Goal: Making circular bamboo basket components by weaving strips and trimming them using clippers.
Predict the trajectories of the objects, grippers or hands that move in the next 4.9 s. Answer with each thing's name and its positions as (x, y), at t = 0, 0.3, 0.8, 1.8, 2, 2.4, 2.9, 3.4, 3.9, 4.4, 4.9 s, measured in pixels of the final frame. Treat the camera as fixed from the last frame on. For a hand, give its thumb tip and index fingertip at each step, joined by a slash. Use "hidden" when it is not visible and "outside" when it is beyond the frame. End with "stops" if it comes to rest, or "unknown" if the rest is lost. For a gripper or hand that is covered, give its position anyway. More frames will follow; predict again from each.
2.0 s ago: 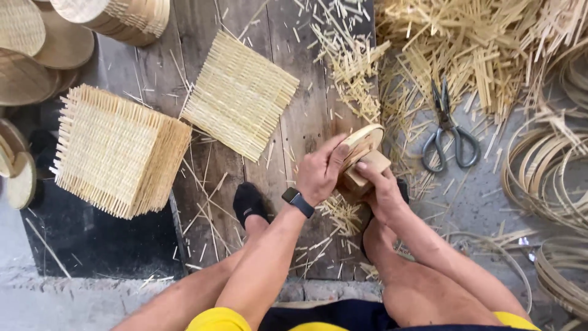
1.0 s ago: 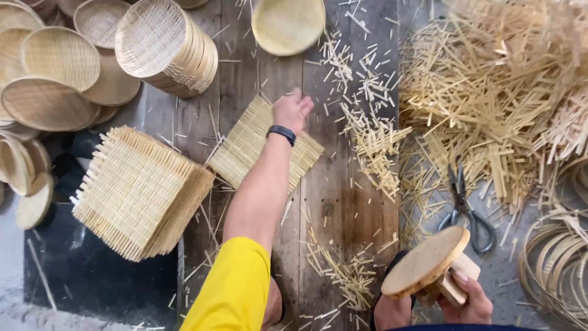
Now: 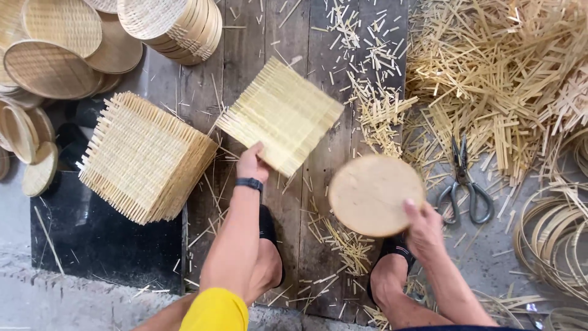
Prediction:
round wooden mold with block handle: (377, 195) (350, 202) hidden hidden hidden hidden hidden hidden hidden hidden hidden
woven bamboo mat: (280, 116) (333, 122) (351, 175) stops
thin bamboo strip hoop: hidden hidden hidden (587, 208) (524, 178) (425, 254) (415, 278) (369, 208) (355, 175) (352, 176) (354, 180)
left hand: (260, 141)/(263, 139) (318, 171)/(319, 170) (317, 185)/(297, 177) (304, 163)/(278, 148) (364, 160)/(370, 161) (377, 181)/(384, 196) (358, 165)/(360, 207) (310, 141)/(313, 159) (312, 159)/(309, 162) (312, 171)/(308, 170) (312, 175)/(309, 171)
right hand: (407, 201)/(403, 194) (398, 182)/(393, 185) (379, 185)/(388, 177) (542, 238)/(543, 237) (464, 232)/(466, 228) (410, 207)/(421, 185) (373, 203)/(378, 198) (451, 162)/(422, 179) (398, 179)/(404, 174) stops

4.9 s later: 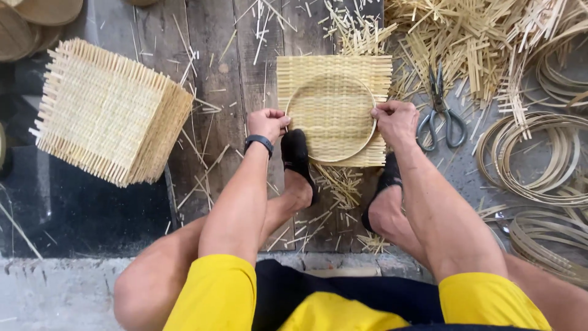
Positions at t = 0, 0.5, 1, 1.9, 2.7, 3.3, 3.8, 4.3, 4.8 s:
round wooden mold with block handle: hidden hidden hidden hidden (327, 119) (343, 111) (331, 122) (338, 111) (339, 114)
woven bamboo mat: (334, 110) (334, 110) (344, 89) (331, 118) (332, 117) (353, 111) (334, 125) (336, 115) (336, 121)
thin bamboo strip hoop: (331, 118) (331, 116) (339, 101) (330, 121) hidden hidden hidden hidden hidden
large metal scissors: (439, 110) (439, 110) (439, 110) (439, 110) (433, 125) (434, 140) (388, 130) (404, 143) (389, 125)
left hand: (288, 118)/(284, 115) (288, 118)/(285, 118) (324, 74)/(327, 69) (323, 70)/(318, 79) (318, 149)/(332, 137) (355, 136)/(341, 87) (356, 141)/(321, 98) (362, 118)/(326, 85) (361, 119)/(333, 90)
right hand: (373, 113)/(378, 110) (373, 112)/(377, 107) (310, 153)/(310, 125) (338, 70)/(342, 83) (436, 147)/(446, 138) (416, 155)/(427, 160) (380, 109)/(380, 115) (397, 146)/(414, 146) (393, 135)/(407, 129)

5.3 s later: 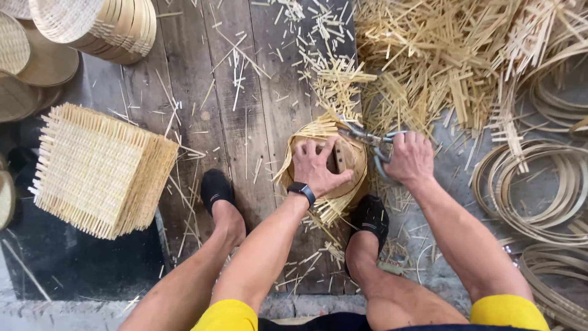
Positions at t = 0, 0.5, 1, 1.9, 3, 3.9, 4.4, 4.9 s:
round wooden mold with block handle: (331, 164) (328, 168) (328, 164) (326, 168) (320, 167) (319, 171) (319, 174) (315, 174)
large metal scissors: (375, 143) (385, 151) (387, 144) (377, 144) (378, 148) (382, 142) (384, 138) (408, 153)
left hand: (349, 175)/(336, 138) (339, 190)/(340, 144) (335, 189)/(325, 143) (328, 203)/(354, 160) (327, 192)/(340, 162) (322, 204)/(331, 197) (317, 206)/(324, 206) (301, 131)/(297, 120)
right hand: (384, 155)/(401, 143) (398, 154)/(407, 146) (402, 154)/(410, 144) (383, 154)/(401, 136) (397, 156)/(406, 150) (400, 154)/(407, 152) (401, 147)/(408, 150) (406, 181)/(433, 161)

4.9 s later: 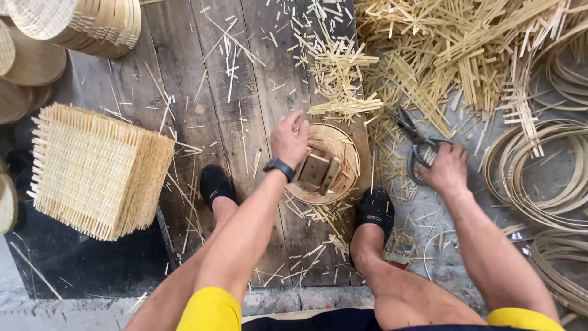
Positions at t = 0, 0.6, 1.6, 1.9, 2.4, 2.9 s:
round wooden mold with block handle: (321, 165) (327, 180) (323, 161) (322, 158) (316, 171) (379, 157)
woven bamboo mat: (321, 164) (329, 178) (324, 163) (322, 160) (303, 166) (299, 154)
large metal scissors: (418, 143) (426, 152) stops
left hand: (305, 121)/(302, 109) (331, 134)/(328, 133) (308, 188)/(309, 181) (300, 178)/(303, 179) (282, 164)/(295, 152) (261, 140)/(268, 143)
right hand: (417, 171)/(447, 150) (362, 164)/(367, 165) (354, 182)/(350, 181) (351, 177)/(349, 181) (315, 178)/(349, 140) (406, 154)/(394, 137)

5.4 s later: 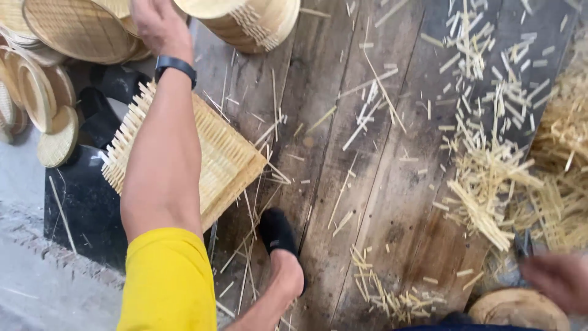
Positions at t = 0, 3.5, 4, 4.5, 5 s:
round wooden mold with block handle: (516, 313) hidden (417, 194) (432, 212) hidden
woven bamboo mat: (217, 6) outside stops
woven bamboo mat: (198, 152) (160, 147) (191, 113) (403, 169) (432, 198)
left hand: (170, 0)/(169, 8) (236, 174)/(215, 158) (225, 148)/(214, 141) (312, 196)/(315, 188) (357, 170)/(337, 152)

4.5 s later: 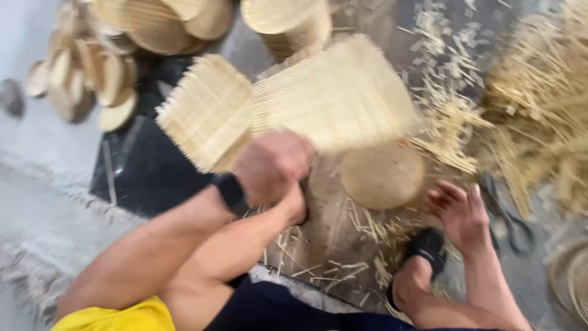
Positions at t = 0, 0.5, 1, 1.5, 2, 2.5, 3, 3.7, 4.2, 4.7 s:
woven bamboo mat: (333, 99) (398, 185) (405, 175) (399, 178) (418, 183) (406, 167) (475, 214) stops
thin bamboo strip hoop: hidden hidden hidden hidden hidden outside outside (552, 253) (527, 242) (492, 189)
left hand: (301, 161)/(304, 155) (347, 176)/(331, 161) (345, 166)/(341, 162) (341, 174)/(337, 168) (354, 175)/(349, 163) (349, 153)/(324, 140) (481, 142)/(482, 135) (547, 121)/(556, 164) (512, 120)/(502, 164) (434, 88)/(435, 109)
right hand: (473, 188)/(438, 186) (424, 198)/(431, 191) (428, 186)/(445, 181) (423, 192)/(442, 186) (436, 186)/(458, 179) outside outside (531, 185)/(548, 176) (526, 166)/(535, 170) outside

